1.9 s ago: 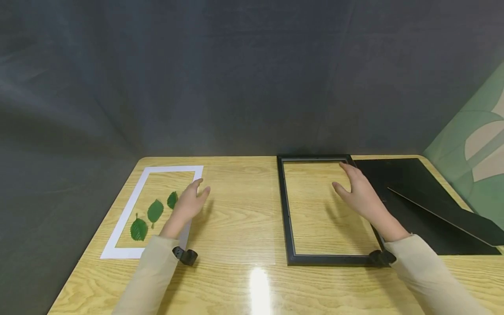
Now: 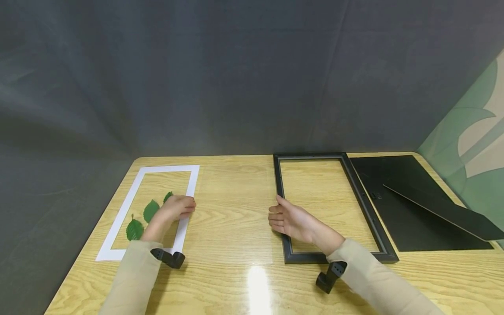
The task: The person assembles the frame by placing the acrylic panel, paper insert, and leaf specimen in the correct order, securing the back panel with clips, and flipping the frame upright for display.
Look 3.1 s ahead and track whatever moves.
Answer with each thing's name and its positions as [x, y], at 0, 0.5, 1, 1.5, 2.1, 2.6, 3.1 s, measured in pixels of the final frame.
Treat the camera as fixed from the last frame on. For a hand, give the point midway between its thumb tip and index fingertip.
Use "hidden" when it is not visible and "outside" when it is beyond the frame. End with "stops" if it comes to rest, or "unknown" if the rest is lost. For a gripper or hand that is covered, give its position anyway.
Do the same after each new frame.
clear acrylic panel: [234, 207] [234, 208] [233, 207] [234, 206] [232, 202] [235, 196] [238, 196]

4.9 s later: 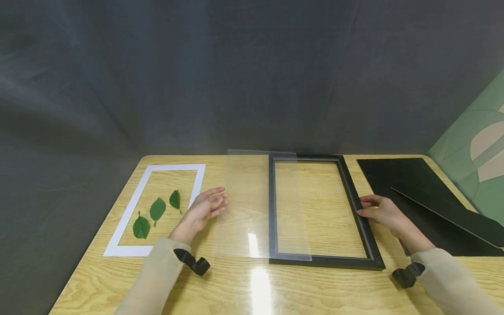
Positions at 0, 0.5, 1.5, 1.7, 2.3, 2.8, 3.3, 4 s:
clear acrylic panel: [263, 202] [274, 203] [287, 203] [289, 203] stops
black picture frame: [317, 208] [303, 208] [292, 207] stops
left hand: [229, 194] [240, 194] [254, 189] [257, 189] [259, 191] [260, 192] [258, 195] [260, 197]
right hand: [366, 207] [351, 204] [341, 203] stops

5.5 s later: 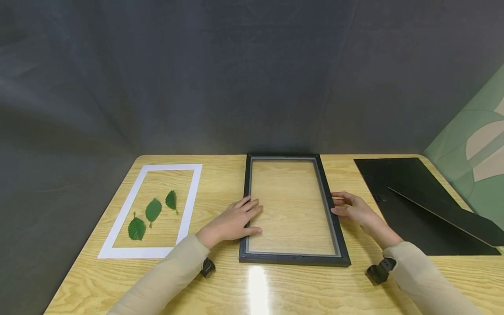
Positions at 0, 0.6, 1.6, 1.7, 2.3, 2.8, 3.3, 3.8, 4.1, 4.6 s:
white paper mat: [158, 208] [158, 208] [158, 208] [158, 208] [158, 208] [158, 209] [158, 209] [156, 209] [154, 204] [150, 197]
left hand: [268, 218] [237, 203] [135, 204] [130, 206] [124, 218] [121, 224] [120, 227] [119, 226] [116, 215] [111, 199]

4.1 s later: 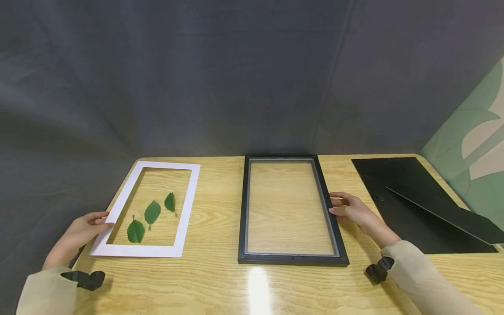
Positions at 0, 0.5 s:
left hand: [115, 217] [110, 202]

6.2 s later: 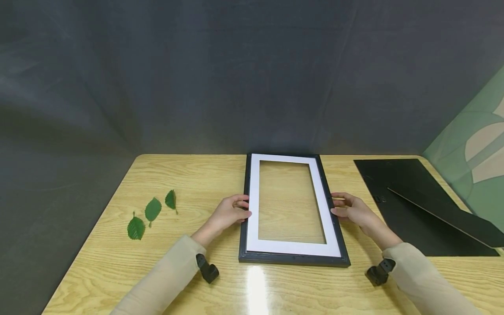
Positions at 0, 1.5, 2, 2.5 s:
left hand: [257, 206] [255, 208] [240, 205] [206, 201]

